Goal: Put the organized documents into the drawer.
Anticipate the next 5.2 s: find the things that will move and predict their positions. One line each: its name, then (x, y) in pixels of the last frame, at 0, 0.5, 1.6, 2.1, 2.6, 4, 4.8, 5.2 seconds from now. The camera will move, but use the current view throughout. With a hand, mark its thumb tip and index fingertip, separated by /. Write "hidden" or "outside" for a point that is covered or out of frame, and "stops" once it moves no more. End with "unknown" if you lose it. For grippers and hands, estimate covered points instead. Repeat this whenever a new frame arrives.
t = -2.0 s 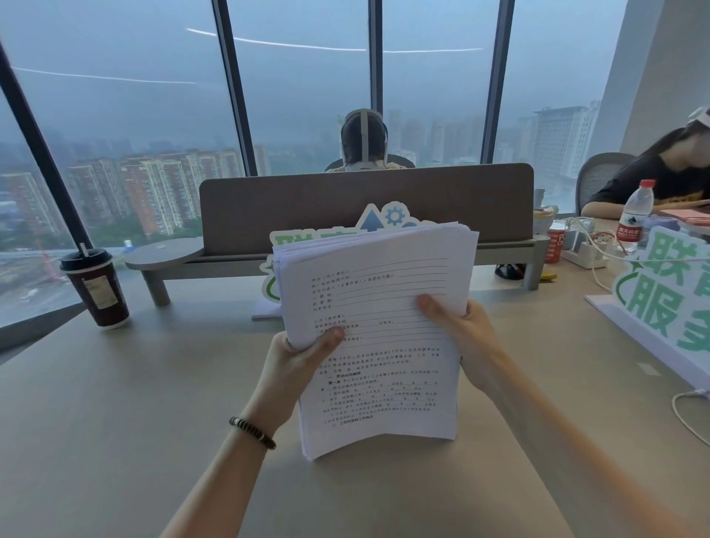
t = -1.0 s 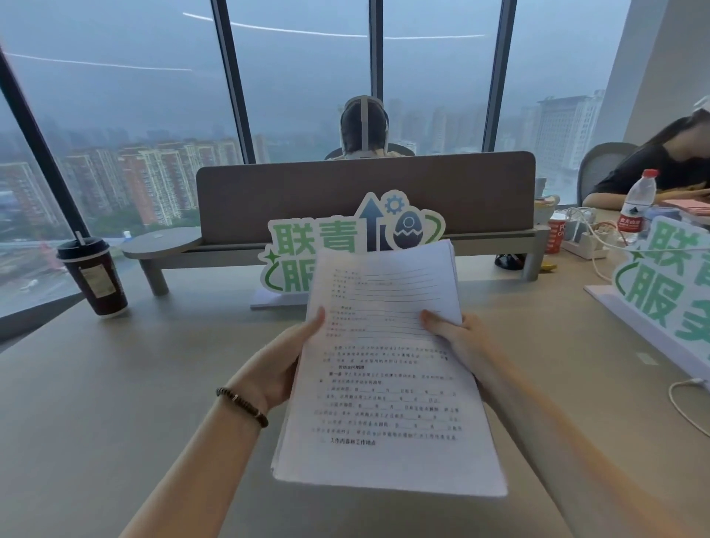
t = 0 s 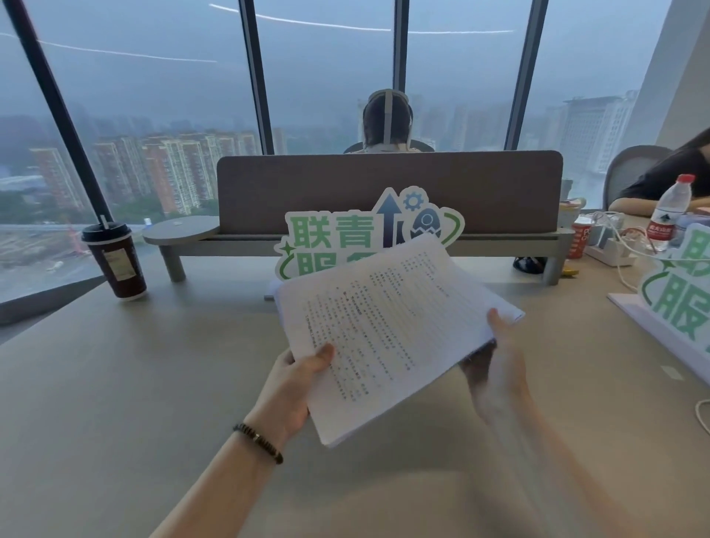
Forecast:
stack of printed white documents: (386, 331) (378, 323) (365, 337) (365, 343) (392, 308) (382, 321) (279, 354) (164, 359)
left hand: (333, 352)/(336, 338) (309, 337)/(316, 328) (312, 345)/(308, 338) (307, 344)/(310, 339) (367, 344)/(368, 341) (349, 338)/(350, 338) (146, 344)/(231, 350) (108, 414)/(121, 389)
right hand: (483, 309)/(465, 309) (448, 329)/(451, 308) (422, 340)/(425, 331) (437, 315)/(434, 324) (439, 320)/(444, 314) (417, 319)/(412, 324) (338, 311)/(322, 314) (242, 329)/(225, 344)

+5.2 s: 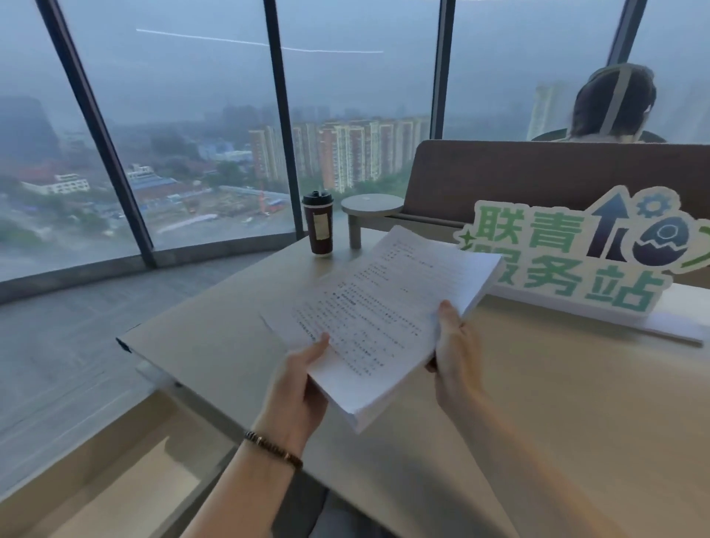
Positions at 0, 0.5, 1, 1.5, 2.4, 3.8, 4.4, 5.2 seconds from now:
stack of printed white documents: (380, 311) (185, 370) outside (5, 516) (87, 523) (79, 500) (79, 500) hidden
light wooden drawer: (128, 477) (128, 477) (128, 477) (128, 477) (128, 477) (30, 529) (101, 482) (186, 406)
left hand: (335, 341)/(339, 325) (122, 404)/(129, 381) outside outside outside outside outside (184, 412)/(179, 404)
right hand: (442, 304)/(422, 314) (314, 299)/(300, 319) (181, 387)/(169, 396) (155, 435)/(145, 438) (187, 450)/(191, 445) (165, 347)/(163, 352) (197, 351)/(202, 339) (194, 348)/(198, 336)

